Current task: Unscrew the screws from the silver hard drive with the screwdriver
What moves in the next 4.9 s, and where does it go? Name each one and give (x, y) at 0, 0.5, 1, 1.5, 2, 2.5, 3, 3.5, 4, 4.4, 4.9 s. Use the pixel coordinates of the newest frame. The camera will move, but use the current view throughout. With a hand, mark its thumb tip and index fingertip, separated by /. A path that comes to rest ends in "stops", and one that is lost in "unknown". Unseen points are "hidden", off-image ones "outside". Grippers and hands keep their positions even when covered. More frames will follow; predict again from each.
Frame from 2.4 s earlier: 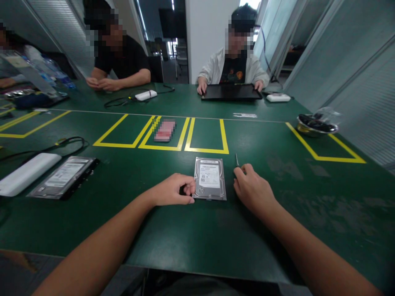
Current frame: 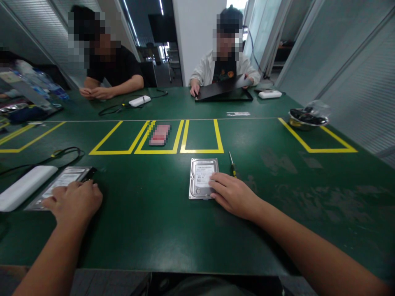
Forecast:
right hand: (214, 194)/(208, 185) (214, 195)/(208, 185) (214, 195)/(208, 186) (216, 199)/(209, 187) (222, 200)/(213, 185) stops

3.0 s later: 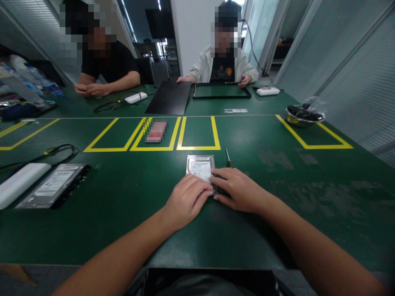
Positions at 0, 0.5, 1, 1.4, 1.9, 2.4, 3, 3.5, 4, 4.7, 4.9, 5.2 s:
left hand: (208, 192)/(212, 191) (215, 196)/(218, 195) (217, 195)/(217, 195) (217, 194)/(217, 195) (217, 194)/(217, 195) (217, 194)/(217, 196) (215, 195)/(214, 195) (212, 197)/(213, 197) stops
right hand: (217, 195)/(209, 181) (218, 195)/(210, 181) (220, 195)/(210, 181) (218, 195)/(211, 182) (219, 195)/(210, 181) (219, 195)/(210, 182) (223, 192)/(213, 177) (229, 177)/(225, 171) (233, 170)/(231, 167) (235, 163)/(231, 155) (234, 163)/(230, 156) (233, 165)/(229, 158)

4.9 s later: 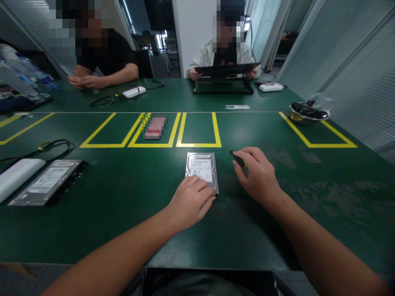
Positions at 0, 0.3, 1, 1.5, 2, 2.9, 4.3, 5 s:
black and yellow screwdriver: (239, 160) (237, 162) (232, 164) (245, 164) (248, 168) (240, 172) (238, 175) (229, 176)
right hand: (237, 162)/(233, 154) (236, 164)/(231, 156) (232, 167)/(229, 160) (246, 165)/(263, 143) (252, 164)/(261, 142) (238, 172)/(243, 155) (236, 177)/(238, 154) (227, 182)/(222, 160)

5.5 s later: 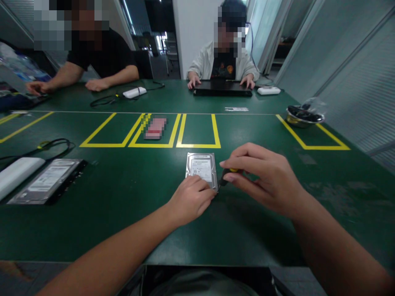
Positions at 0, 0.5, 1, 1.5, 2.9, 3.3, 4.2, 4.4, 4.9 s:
left hand: (212, 196)/(215, 194) (206, 187)/(207, 187) (195, 175)/(196, 176) (181, 168)/(179, 170) (183, 171)/(181, 172) stops
right hand: (228, 177)/(222, 172) (230, 180)/(226, 186) (221, 180)/(218, 179) (223, 174)/(222, 176) (220, 177)/(217, 182) (221, 175)/(215, 181) (227, 170)/(220, 174) (227, 172)/(221, 174) (227, 172)/(224, 172)

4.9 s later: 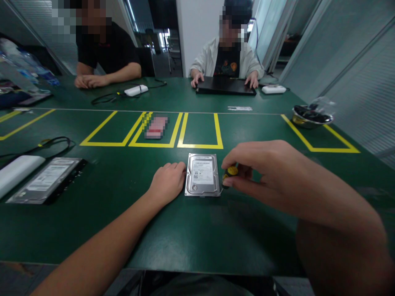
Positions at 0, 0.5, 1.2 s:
left hand: (185, 172)/(182, 173) (185, 168)/(185, 170) (207, 201)/(218, 196)
right hand: (231, 178)/(228, 177) (226, 174)/(230, 175) (228, 172)/(233, 171)

